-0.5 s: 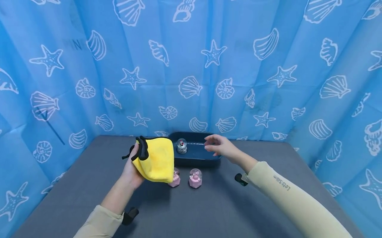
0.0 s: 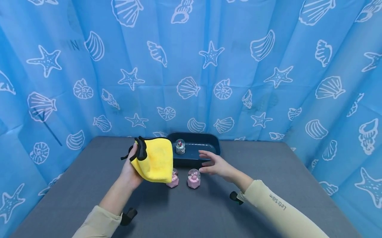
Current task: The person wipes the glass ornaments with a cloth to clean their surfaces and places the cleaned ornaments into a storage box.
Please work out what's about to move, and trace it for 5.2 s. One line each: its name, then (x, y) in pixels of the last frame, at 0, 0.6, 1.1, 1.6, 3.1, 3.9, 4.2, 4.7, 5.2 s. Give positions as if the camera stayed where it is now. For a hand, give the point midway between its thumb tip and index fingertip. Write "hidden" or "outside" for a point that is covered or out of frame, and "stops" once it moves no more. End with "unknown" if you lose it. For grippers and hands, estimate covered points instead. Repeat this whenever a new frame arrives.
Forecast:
yellow cloth with black trim: (154, 160) (154, 161) (154, 162) (156, 163) (161, 165) (167, 166) (171, 165) (181, 161) (182, 163)
glass snow globe with pink base: (193, 178) (193, 178) (193, 178) (193, 178) (201, 156) (200, 157) (197, 153) (195, 154) (195, 157)
left hand: (146, 142) (146, 144) (146, 145) (148, 145) (153, 147) (159, 149) (165, 150) (186, 155) (188, 152)
right hand: (202, 159) (199, 166) (198, 171) (195, 175) (203, 153) (203, 154) (199, 154) (196, 154) (193, 157)

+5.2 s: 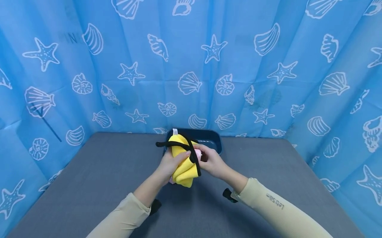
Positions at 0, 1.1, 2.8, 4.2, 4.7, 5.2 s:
yellow cloth with black trim: (183, 160) hidden (186, 164) (181, 167) (182, 169) (184, 171)
glass snow globe with pink base: (196, 155) (192, 155) (199, 152) (196, 156) (194, 164) (198, 156)
right hand: (194, 155) (195, 155) (202, 152) (198, 157) (196, 163) (200, 155)

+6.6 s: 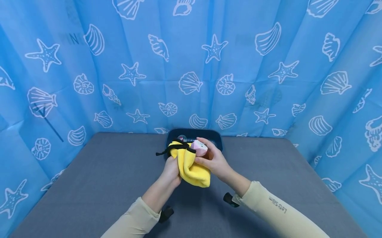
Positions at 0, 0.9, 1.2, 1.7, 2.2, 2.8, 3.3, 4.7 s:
yellow cloth with black trim: (189, 165) (181, 160) (181, 164) (183, 165) (187, 167) (189, 167) stops
glass snow globe with pink base: (198, 149) (208, 144) (208, 149) (206, 147) (200, 153) (199, 154) (200, 155) (203, 158)
left hand: (188, 151) (172, 145) (173, 146) (176, 145) (184, 149) (192, 151) (192, 150) (196, 156)
right hand: (199, 148) (212, 144) (212, 146) (208, 148) (201, 154) (198, 156) (200, 157) (204, 159)

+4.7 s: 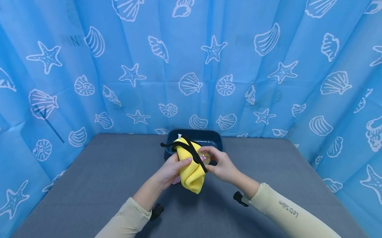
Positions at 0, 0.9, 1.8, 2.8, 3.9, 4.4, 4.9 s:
yellow cloth with black trim: (190, 166) (184, 169) (188, 164) (190, 165) (191, 167) (190, 167) (185, 173)
glass snow globe with pink base: (203, 158) (196, 158) (201, 148) (201, 157) (201, 153) (199, 157) (199, 163)
left hand: (196, 156) (188, 152) (193, 152) (196, 153) (193, 150) (195, 153) (188, 150)
right hand: (204, 159) (203, 159) (206, 150) (202, 160) (206, 154) (201, 159) (199, 163)

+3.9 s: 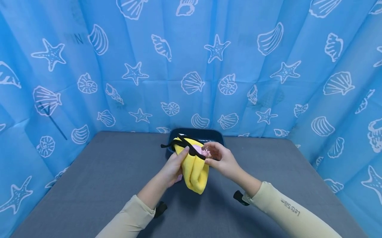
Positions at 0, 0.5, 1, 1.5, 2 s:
yellow cloth with black trim: (193, 165) (191, 166) (187, 171) (191, 169) (188, 168)
glass snow globe with pink base: (203, 152) (201, 155) (200, 162) (203, 152) (202, 153)
right hand: (207, 153) (203, 157) (201, 162) (209, 151) (207, 153)

